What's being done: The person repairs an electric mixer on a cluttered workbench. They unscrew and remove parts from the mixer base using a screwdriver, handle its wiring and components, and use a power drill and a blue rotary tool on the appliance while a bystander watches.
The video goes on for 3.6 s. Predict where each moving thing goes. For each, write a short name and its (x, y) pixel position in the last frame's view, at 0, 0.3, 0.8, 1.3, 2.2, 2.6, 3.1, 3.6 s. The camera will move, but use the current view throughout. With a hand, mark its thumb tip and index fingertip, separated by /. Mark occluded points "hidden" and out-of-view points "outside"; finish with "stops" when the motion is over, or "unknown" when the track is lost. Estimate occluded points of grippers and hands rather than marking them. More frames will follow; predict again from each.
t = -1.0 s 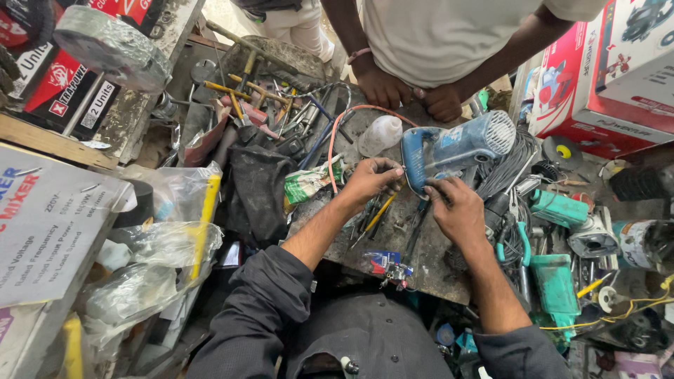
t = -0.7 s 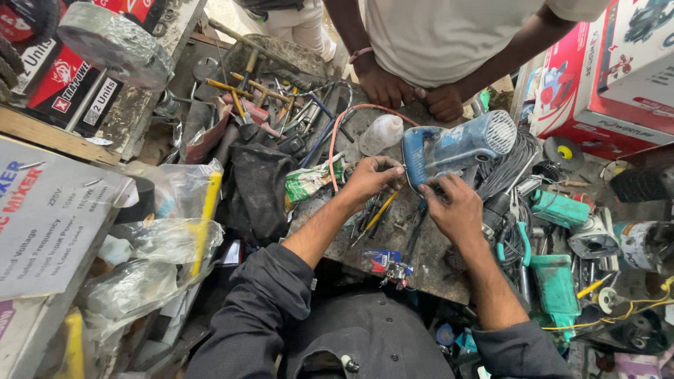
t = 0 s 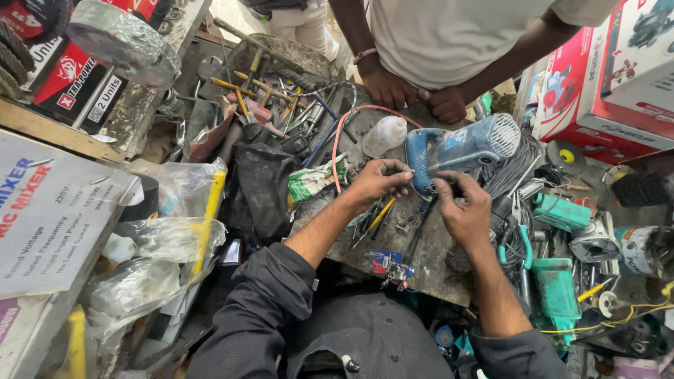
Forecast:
blue electric power tool: (460, 149) (460, 149) (457, 150) (455, 147) (451, 144) (448, 140) (445, 153) (441, 152)
left hand: (409, 176)/(410, 176) (411, 176)/(412, 175) (399, 161)/(401, 162) (397, 159)/(400, 160) (396, 162)/(398, 163) (400, 160)/(403, 166) (392, 156)/(381, 149) (413, 161)/(406, 164)
right hand: (438, 182)/(441, 176) (416, 188)/(419, 174) (427, 133)/(428, 125) (418, 128)/(419, 120) (407, 130)/(414, 129) (408, 160)/(403, 153) (441, 130)/(440, 121) (438, 130)/(441, 118)

